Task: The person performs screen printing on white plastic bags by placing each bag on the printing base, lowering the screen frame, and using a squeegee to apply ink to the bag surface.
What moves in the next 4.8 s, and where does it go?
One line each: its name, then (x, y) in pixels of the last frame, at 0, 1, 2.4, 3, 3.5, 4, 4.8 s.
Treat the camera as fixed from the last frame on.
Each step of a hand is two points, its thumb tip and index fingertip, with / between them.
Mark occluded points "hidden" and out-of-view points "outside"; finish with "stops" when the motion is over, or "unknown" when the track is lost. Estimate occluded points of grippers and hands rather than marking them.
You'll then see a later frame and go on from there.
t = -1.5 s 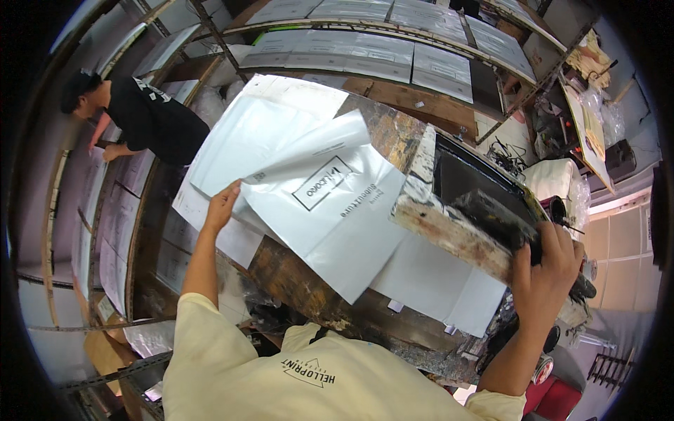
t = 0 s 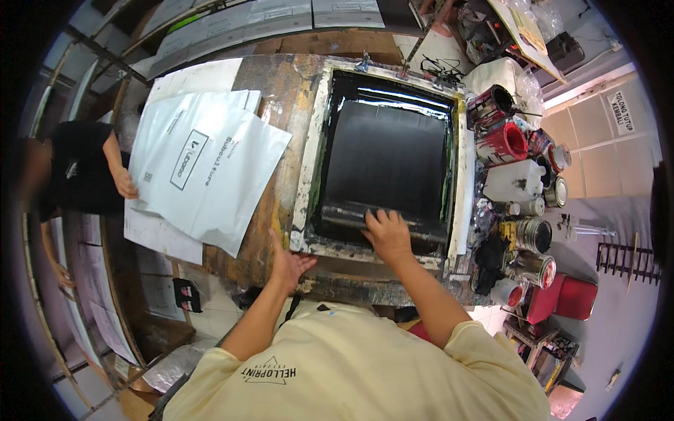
wooden screen printing frame: (384, 166) (384, 166) (424, 117) (424, 120) (423, 112) (400, 111) (389, 168)
black ink-covered squeegee: (384, 223) (395, 190) (468, 100) (467, 114) (463, 104) (428, 86) (389, 242)
white plastic bag: (382, 201) (382, 201) (382, 201) (387, 195) (381, 187) (248, 188) (212, 153)
left hand: (270, 230)/(306, 238) (270, 234)/(304, 240) (353, 258)/(323, 223) (357, 253)/(327, 220) (285, 210)/(277, 195) (160, 184)/(157, 164) (269, 228)/(304, 233)
right hand: (368, 231)/(369, 212) (374, 194)/(383, 182) (434, 94)/(458, 85) (422, 107)/(450, 96) (430, 96)/(453, 89) (459, 92)/(477, 81) (369, 246)/(379, 233)

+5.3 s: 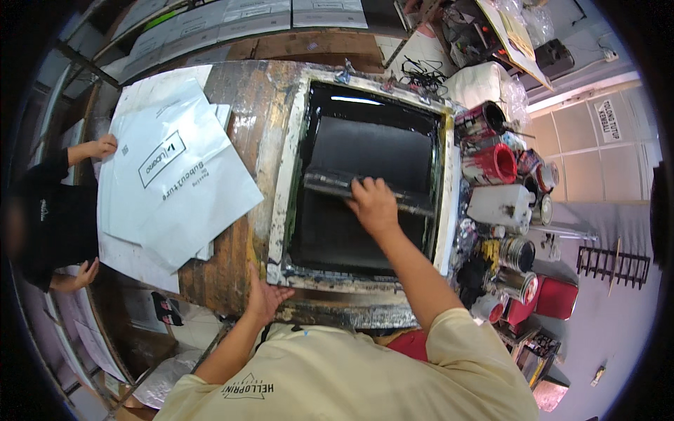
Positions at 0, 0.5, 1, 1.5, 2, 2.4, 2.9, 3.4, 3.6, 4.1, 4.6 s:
wooden screen printing frame: (365, 181) (365, 181) (372, 196) (393, 169) (399, 151) (414, 166) (408, 146) (387, 133) (379, 142) (399, 152) (403, 135)
black ink-covered squeegee: (371, 193) (383, 119) (372, 269) (462, 204) (473, 168) (469, 191) (477, 163) (458, 130) (449, 139) (466, 187) (460, 141)
white plastic bag: (371, 236) (371, 236) (371, 236) (371, 236) (371, 236) (374, 238) (334, 218) (231, 242) (238, 233) (236, 247) (251, 221)
left hand: (249, 262)/(284, 266) (256, 268)/(286, 270) (241, 269)/(278, 263) (323, 278)/(292, 241) (327, 284)/(295, 249) (334, 260)/(312, 235) (220, 243)/(217, 231) (127, 196)/(127, 182) (147, 188)/(142, 179) (179, 210)/(181, 204) (175, 180)/(166, 183)
right hand: (351, 202)/(355, 183) (367, 124)/(375, 114) (347, 265)/(365, 250) (418, 194)/(448, 176) (437, 161)/(466, 124) (416, 185)/(448, 153) (441, 160)/(466, 146) (475, 139)/(490, 116) (468, 151)/(489, 120) (421, 180)/(453, 152) (457, 145)/(478, 106)

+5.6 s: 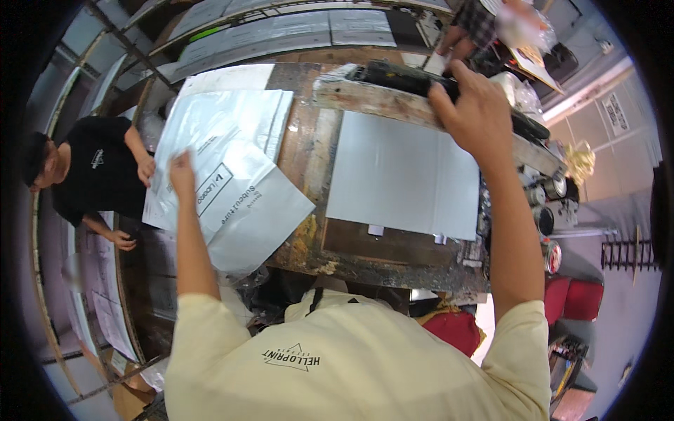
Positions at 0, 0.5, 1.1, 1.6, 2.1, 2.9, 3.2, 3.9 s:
wooden screen printing frame: (432, 105) (394, 162) (390, 162) (390, 162) (403, 144) (416, 95) (407, 128) (393, 159)
black ink-covered squeegee: (458, 92) (397, 222) (396, 128) (401, 119) (415, 184) (455, 84) (433, 132) (390, 217)
white plastic bag: (232, 200) (161, 210) (161, 210) (161, 210) (161, 210) hidden hidden hidden
left hand: (167, 177)/(169, 177) (279, 215)/(318, 224) (287, 223)/(319, 241) (291, 222)/(320, 232) (266, 196)/(315, 195) (362, 239)/(333, 209) (280, 183)/(312, 165) (286, 215)/(316, 232)
right hand: (423, 83)/(439, 73) (379, 229)/(386, 217) (381, 137)/(383, 122) (385, 125)/(392, 118) (394, 184)/(409, 172) (422, 72)/(436, 58) (406, 134)/(423, 104) (373, 229)/(376, 210)

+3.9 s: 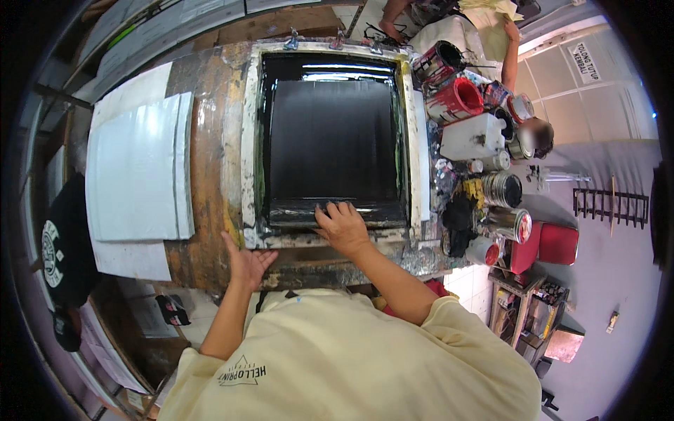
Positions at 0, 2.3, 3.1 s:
wooden screen printing frame: (333, 145) (354, 104) (301, 92)
black ink-covered squeegee: (335, 214) (400, 77) (372, 66)
white plastic bag: hidden (346, 170) (168, 186)
left hand: (221, 231)/(260, 234) (276, 195)/(270, 179) (107, 225)/(100, 216)
right hand: (318, 229)/(318, 208) (334, 72)/(372, 53) (367, 65)/(391, 39)

